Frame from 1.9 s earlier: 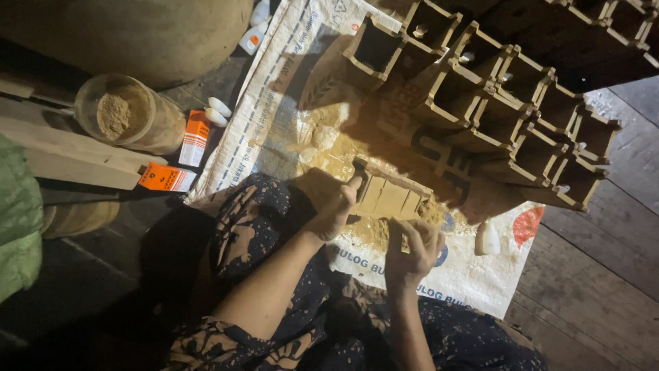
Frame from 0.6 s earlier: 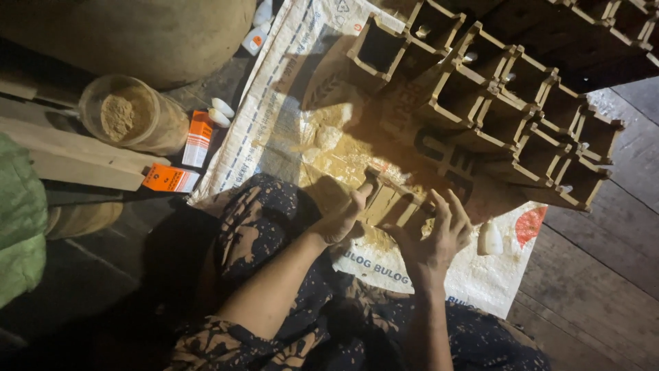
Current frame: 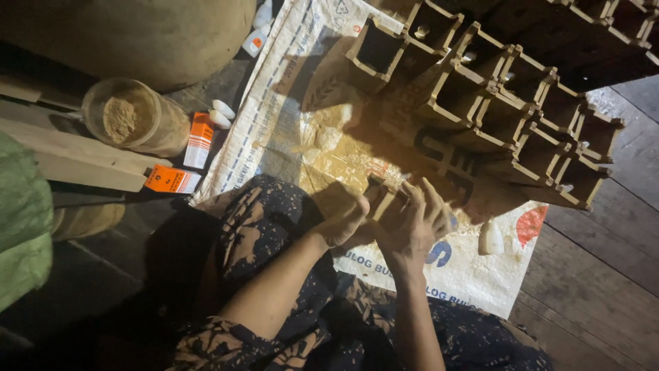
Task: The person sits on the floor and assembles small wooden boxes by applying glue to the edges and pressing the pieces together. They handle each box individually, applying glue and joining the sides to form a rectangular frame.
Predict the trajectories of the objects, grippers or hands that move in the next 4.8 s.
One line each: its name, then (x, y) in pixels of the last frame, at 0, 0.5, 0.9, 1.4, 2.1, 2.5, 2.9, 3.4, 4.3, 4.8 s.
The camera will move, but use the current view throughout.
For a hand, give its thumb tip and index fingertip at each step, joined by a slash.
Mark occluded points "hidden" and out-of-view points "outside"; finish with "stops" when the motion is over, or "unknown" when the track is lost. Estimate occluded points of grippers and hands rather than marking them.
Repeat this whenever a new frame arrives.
small white glue bottle: (493, 238) (493, 238) (493, 236) (457, 238) (435, 234) (391, 238) (381, 237) (379, 240) (377, 241) (383, 242)
left hand: (360, 191)/(384, 177) (364, 187)/(390, 175) (361, 186)/(388, 171) (359, 196)/(392, 198) (356, 186)/(379, 194) (350, 180)/(386, 186) (352, 179)/(395, 183) (353, 180)/(392, 180) (355, 182)/(390, 174) (356, 181)/(389, 191)
right hand: (365, 214)/(408, 186) (442, 206)/(470, 199) (488, 241)/(498, 239) (438, 240)/(451, 240) (424, 241)/(429, 224) (383, 241)/(396, 231) (376, 240)/(388, 230) (376, 241)/(383, 233) (376, 241)/(381, 233) (384, 242)/(387, 234)

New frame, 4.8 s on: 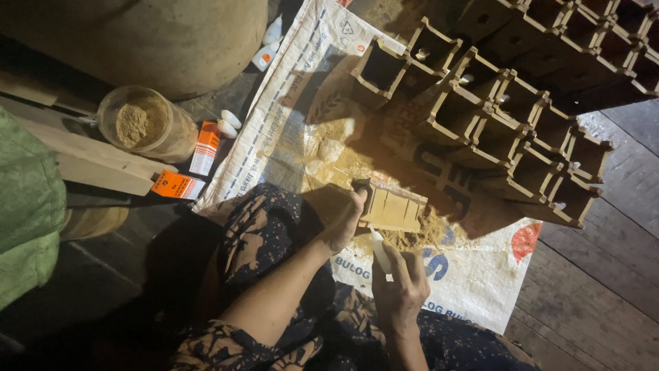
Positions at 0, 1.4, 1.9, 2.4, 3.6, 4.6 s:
small white glue bottle: (381, 253) (394, 254) (398, 253) (405, 255) (419, 258) (455, 253)
left hand: (356, 192)/(388, 203) (353, 192)/(370, 186) (355, 192)/(389, 191) (356, 192)/(387, 205) (358, 190)/(389, 201) (346, 214)/(366, 192)
right hand: (382, 252)/(385, 244) (391, 252)/(397, 247) (395, 252)/(403, 247) (400, 252)/(409, 247) (414, 252)/(423, 250) (448, 261)/(458, 257)

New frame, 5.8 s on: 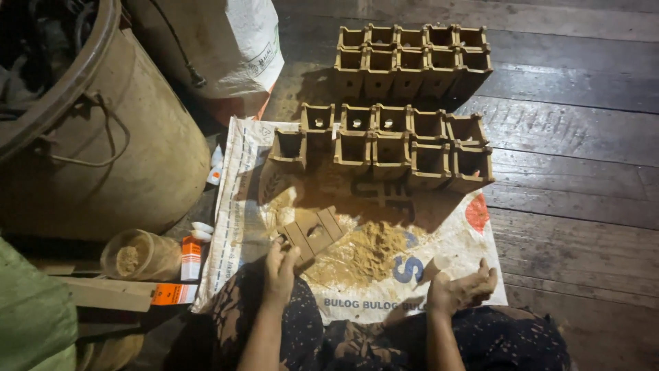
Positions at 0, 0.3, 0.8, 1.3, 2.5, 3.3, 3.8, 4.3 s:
small slatted wooden box: (312, 235) (340, 247) (353, 252) (317, 245) (336, 256) (338, 257) (339, 259) (350, 263)
left hand: (295, 249)/(285, 238) (325, 270)/(324, 261) (342, 286)/(337, 262) (311, 261)/(319, 258) (339, 287)/(322, 227) (344, 286)/(326, 229) (337, 284)/(324, 230) (343, 280)/(335, 242)
right hand: (449, 274)/(481, 260) (404, 244)/(383, 246) (379, 260)/(379, 277) (393, 263)/(403, 252) (359, 250)/(360, 243) (356, 238)/(360, 234) (392, 261)/(380, 245) (364, 245)/(363, 246)

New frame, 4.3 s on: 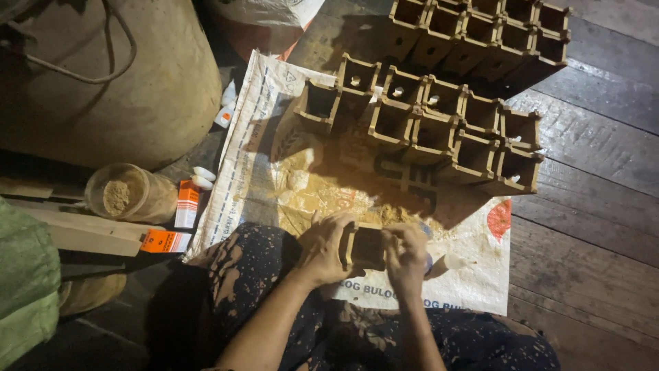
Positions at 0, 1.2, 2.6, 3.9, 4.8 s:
small slatted wooden box: (364, 247) (358, 246) (355, 234) stops
left hand: (353, 262)/(353, 222) (354, 256)/(355, 217) (346, 266)/(341, 209) stops
right hand: (385, 233)/(384, 233) (365, 239)/(362, 225) (372, 258)/(375, 256) (405, 245)/(402, 242) (365, 259)/(372, 248)

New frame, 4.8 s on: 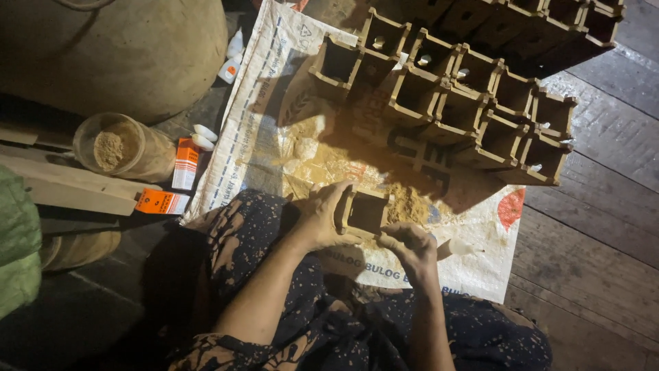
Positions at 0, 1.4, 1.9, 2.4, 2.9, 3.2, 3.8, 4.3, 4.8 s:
left hand: (352, 245)/(352, 184) (366, 244)/(361, 188) (362, 240)/(361, 187) (359, 245)/(359, 186) (358, 244)/(361, 189) (359, 240)/(360, 189) (361, 235)/(358, 189) (356, 229)/(360, 183) (363, 246)/(364, 194)
right hand: (373, 240)/(381, 229) (353, 239)/(355, 234) (349, 231)/(359, 221) (398, 207)/(396, 212) (406, 221)/(404, 221) (365, 238)/(366, 234) (346, 232)/(355, 225) (357, 222)/(364, 220) (406, 232)/(398, 222)

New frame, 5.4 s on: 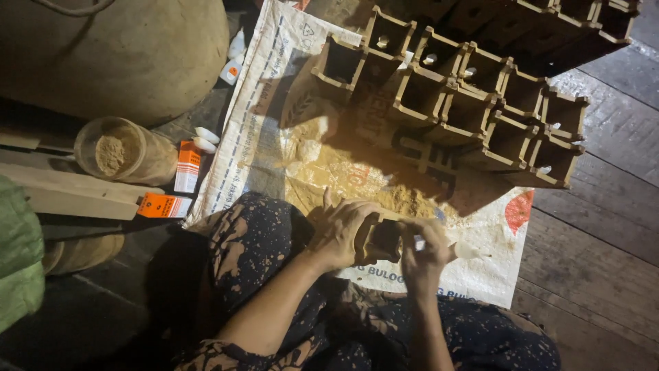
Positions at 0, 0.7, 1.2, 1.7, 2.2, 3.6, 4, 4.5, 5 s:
small slatted wooden box: (380, 238) (377, 233) (375, 232) (377, 223) stops
small white glue bottle: (468, 250) (468, 250) (468, 250) (468, 250) (468, 250) (468, 250) (482, 240) (432, 236) (423, 235)
left hand: (372, 243)/(378, 211) (371, 247)/(373, 205) (373, 249)/(374, 204) (362, 248)/(366, 195) (365, 243)/(362, 193) (366, 247)/(364, 191) (360, 242)/(363, 189) stops
right hand: (404, 223)/(403, 221) (388, 232)/(376, 220) (391, 225)/(377, 216) (403, 246)/(402, 239) (387, 237)/(389, 239) (454, 239)/(487, 249) (464, 237)/(480, 241) (424, 243)/(433, 230) (415, 235)/(426, 225)

